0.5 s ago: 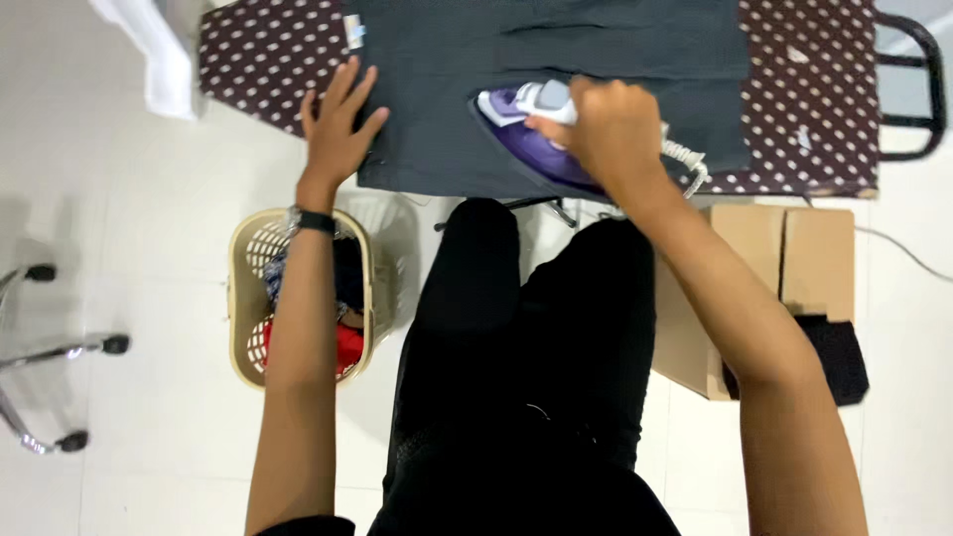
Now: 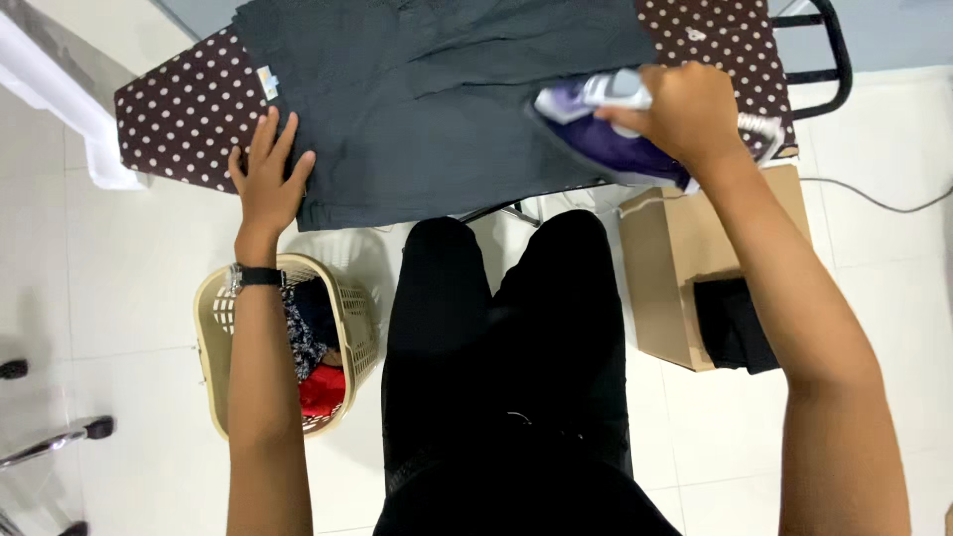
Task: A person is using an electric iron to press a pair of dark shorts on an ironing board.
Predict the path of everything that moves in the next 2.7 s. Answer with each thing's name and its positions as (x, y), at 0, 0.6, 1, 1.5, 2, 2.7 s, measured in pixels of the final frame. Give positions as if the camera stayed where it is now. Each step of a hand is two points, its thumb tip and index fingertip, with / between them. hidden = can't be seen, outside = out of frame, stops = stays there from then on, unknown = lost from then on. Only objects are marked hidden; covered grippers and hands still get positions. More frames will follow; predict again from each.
purple and white electric iron: (614, 130) (685, 129) (647, 135) (467, 141) (407, 146) (501, 147)
left hand: (311, 153)/(298, 116) (312, 151)/(297, 116) (313, 153)/(299, 119) (309, 159)/(293, 122) (302, 153)/(293, 119) (382, 140)/(364, 102)
right hand: (599, 119)/(661, 103) (681, 107)/(731, 93) (637, 119)/(683, 97) (445, 136)/(480, 102) (387, 137)/(438, 110) (487, 139)/(530, 119)

